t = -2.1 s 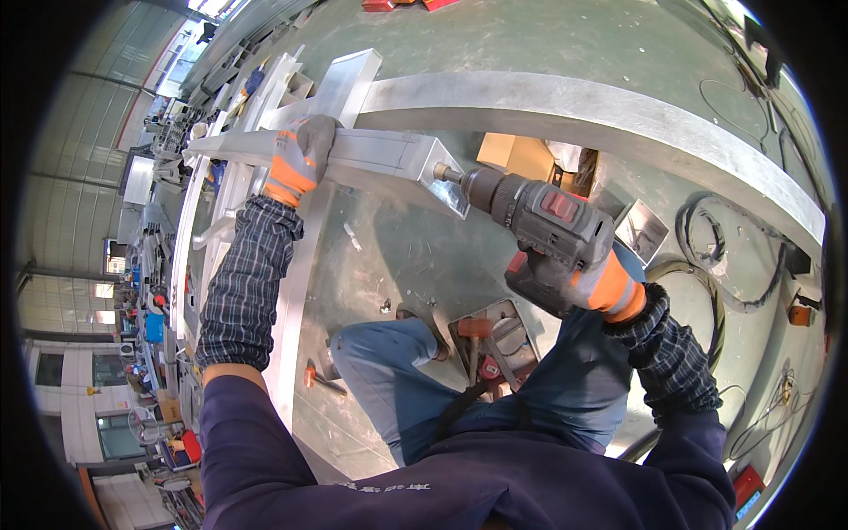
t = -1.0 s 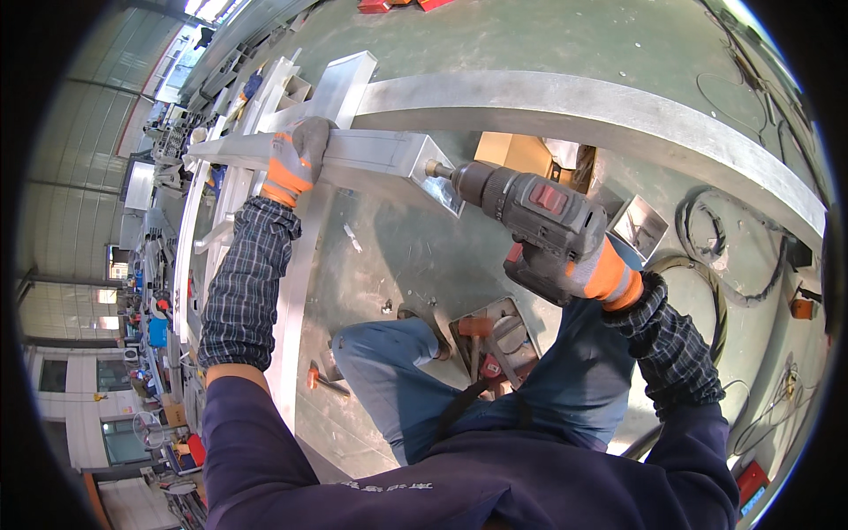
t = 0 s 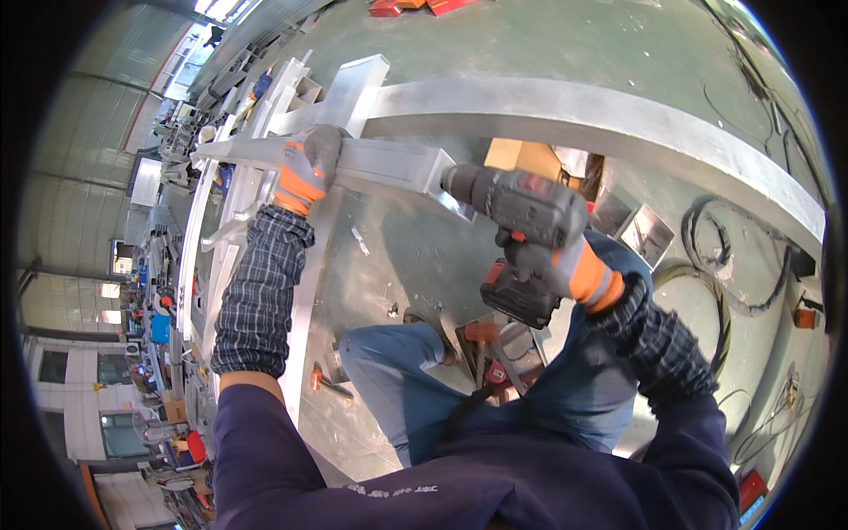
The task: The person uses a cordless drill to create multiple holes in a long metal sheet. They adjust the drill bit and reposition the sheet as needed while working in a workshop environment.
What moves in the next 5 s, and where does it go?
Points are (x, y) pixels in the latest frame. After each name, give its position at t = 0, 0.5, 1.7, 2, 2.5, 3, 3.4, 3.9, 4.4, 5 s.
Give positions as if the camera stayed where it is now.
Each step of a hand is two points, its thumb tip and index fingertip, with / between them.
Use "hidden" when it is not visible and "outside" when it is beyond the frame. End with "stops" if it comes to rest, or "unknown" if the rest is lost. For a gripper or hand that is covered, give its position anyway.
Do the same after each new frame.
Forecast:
cordless drill: (527, 219) (561, 233) (590, 251) (554, 264) (517, 291) (480, 340) (466, 359) (455, 358) (409, 356) (396, 351)
long rectangular aluminum beam: (350, 162) (359, 159) (372, 156) (359, 166) stops
left hand: (327, 145)/(332, 131) (347, 138)/(348, 131) (352, 135)/(351, 114) (324, 162)/(306, 142) (436, 319)/(401, 279) (411, 328)/(398, 299) (415, 322)/(410, 303) (416, 342)/(432, 309) (400, 311)/(414, 327) (384, 315)/(397, 307)
right hand: (520, 259)/(499, 226) (557, 271)/(538, 244) (598, 288)/(567, 277) (555, 300)/(537, 285) (520, 304)/(504, 305) (505, 341)/(467, 353) (488, 351)/(447, 366) (472, 347)/(436, 369) (406, 392)/(410, 389) (301, 143)/(314, 81)

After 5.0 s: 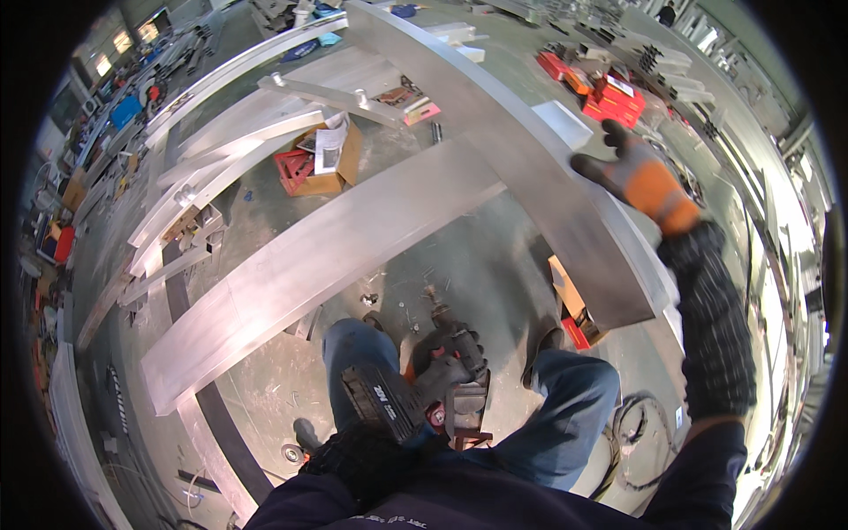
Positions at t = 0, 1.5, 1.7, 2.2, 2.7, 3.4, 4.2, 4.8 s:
cordless drill: (431, 371) (505, 276) (479, 306) (441, 442) (459, 473) (373, 468) (477, 445) (493, 484)
long rectangular aluminum beam: (510, 146) (492, 123) (455, 150) (333, 360) (368, 420) (426, 343) (511, 294) (511, 294)
left hand: (442, 329)/(464, 334) (509, 242)/(523, 237) (474, 281)/(496, 242) (454, 429)/(437, 402) (453, 488)/(460, 483) (341, 447)/(376, 415) (457, 425)/(489, 403) (491, 475)/(505, 459)
right hand: (579, 159)/(608, 124) (618, 279)/(619, 244) (641, 310)/(640, 266) (629, 307)/(600, 258) (587, 297)/(547, 261) (526, 247)/(519, 224) (601, 405)/(598, 403) (593, 416)/(587, 420)

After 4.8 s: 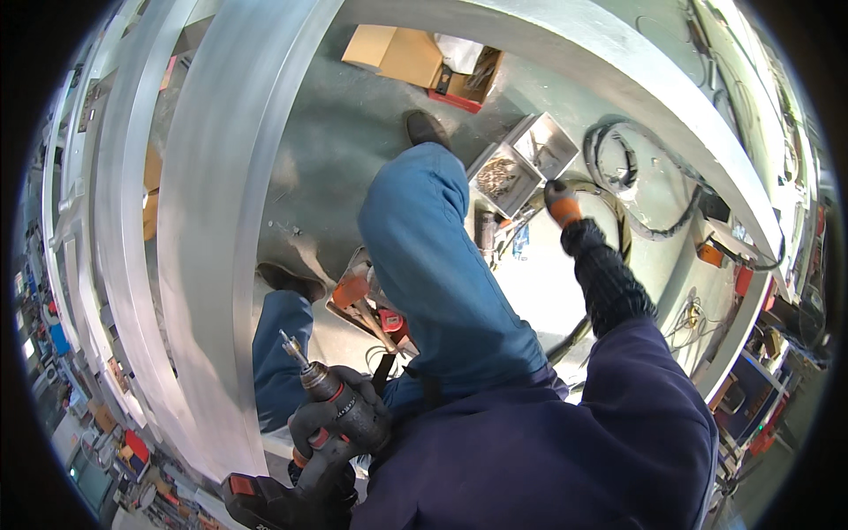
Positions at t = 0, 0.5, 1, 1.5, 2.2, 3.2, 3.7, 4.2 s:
cordless drill: (342, 431) (320, 369) (330, 396) (351, 423) (352, 430) (364, 445) (364, 452) (360, 455)
thin metal rod tool: hidden hidden (542, 131) (349, 293) (346, 293) (347, 293) (351, 292) (358, 299)
left hand: (333, 422)/(350, 386) (355, 366)/(352, 333) (355, 354)/(359, 325) (380, 377)/(381, 347) (379, 388)/(378, 366) (371, 387)/(372, 357) (368, 388)/(367, 360) (360, 391)/(363, 365)
right hand: (548, 181)/(546, 188) (534, 169)/(539, 171) (539, 147)/(542, 155) (410, 298)/(382, 289) (409, 305)/(377, 280) (403, 297)/(378, 290) (407, 292)/(388, 286) (420, 303)/(384, 291)

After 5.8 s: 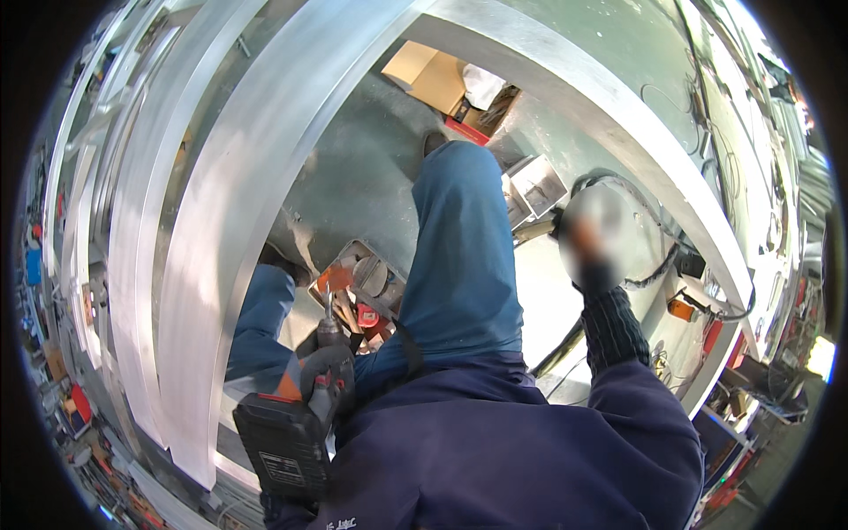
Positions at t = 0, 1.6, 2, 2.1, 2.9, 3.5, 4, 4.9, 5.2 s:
cordless drill: (311, 397) (108, 233) (87, 207) (86, 220) (118, 250) (110, 256) (113, 256) (93, 270) (100, 281)
left hand: (328, 353)/(336, 343) (74, 256)/(79, 206) (83, 284)/(101, 258) (91, 298)/(106, 280) (122, 264)/(133, 246) (120, 263)/(134, 245) (95, 272)/(100, 264) (62, 265)/(63, 263) (67, 277)/(64, 272)
right hand: (548, 210)/(547, 208) (142, 235)/(149, 259) (101, 277)/(103, 267) (92, 268)/(98, 256) (120, 274)/(125, 246) (114, 270)/(117, 256) (112, 275)/(117, 258) (100, 278)/(107, 260) (99, 302)/(109, 281)

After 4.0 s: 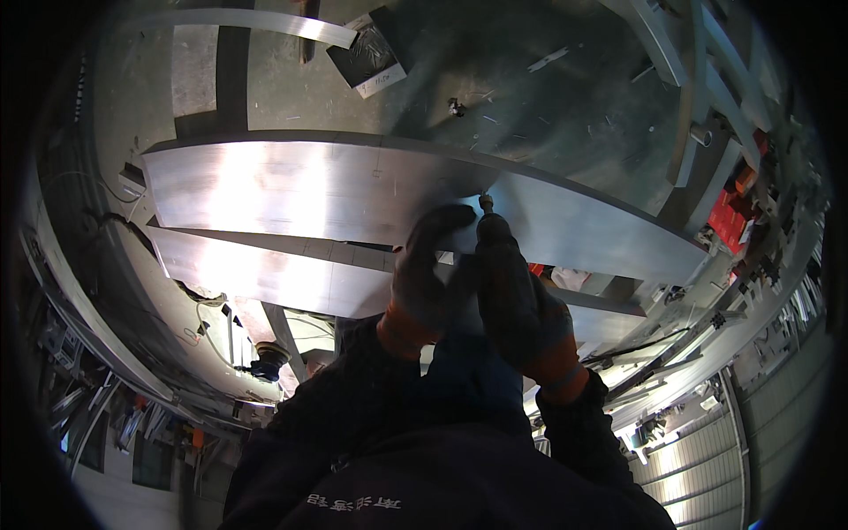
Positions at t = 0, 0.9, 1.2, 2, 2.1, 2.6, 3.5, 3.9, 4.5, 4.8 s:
cordless drill: (507, 294) (500, 284) (477, 272) (471, 262) (470, 262) (468, 252) (497, 227) (509, 223) (501, 225) (489, 224)
left hand: (488, 256)/(490, 223) (536, 332)/(538, 305) (518, 349)/(524, 321) (516, 337)/(522, 320) (512, 332)/(517, 315) (514, 328)/(518, 303) (588, 291)/(592, 253) (596, 279)/(593, 239) (565, 295)/(559, 260) (562, 294)/(553, 261)
right hand: (493, 320)/(500, 273) (498, 336)/(506, 294) (471, 337)/(481, 300) (461, 334)/(484, 277) (462, 333)/(484, 275) (459, 332)/(477, 282) (533, 326)/(529, 274) (552, 319)/(547, 265) (546, 324)/(540, 275) (534, 310)/(529, 287)

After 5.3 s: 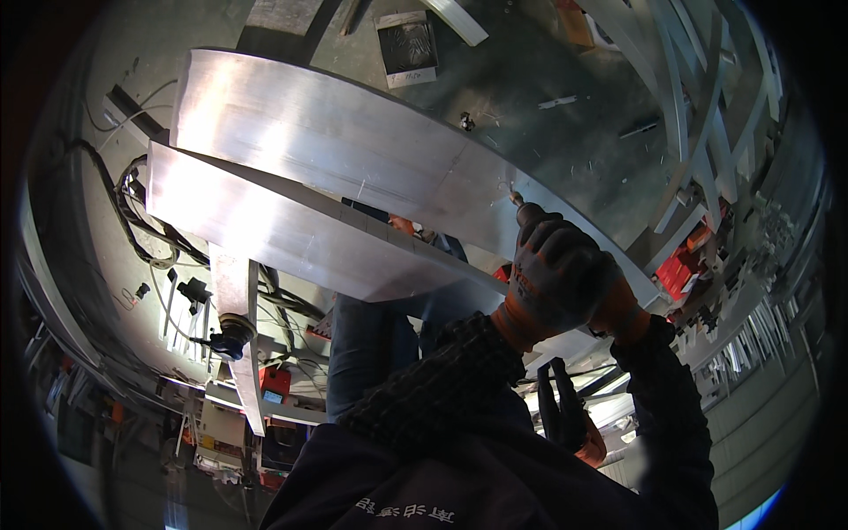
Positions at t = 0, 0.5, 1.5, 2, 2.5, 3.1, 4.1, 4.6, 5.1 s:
left hand: (600, 279)/(606, 261) (595, 271)/(601, 252) (588, 277)/(594, 258) (595, 269)/(599, 247) (595, 271)/(594, 252) (596, 275)/(593, 253) (597, 268)/(596, 251) (586, 269)/(587, 252) (596, 261)/(595, 248)
right hand: (555, 297)/(556, 277) (559, 290)/(559, 265) (554, 293)/(555, 264) (560, 286)/(558, 258) (551, 285)/(566, 264) (542, 292)/(556, 264) (547, 292)/(555, 263) (542, 293)/(552, 268) (556, 282)/(563, 259)

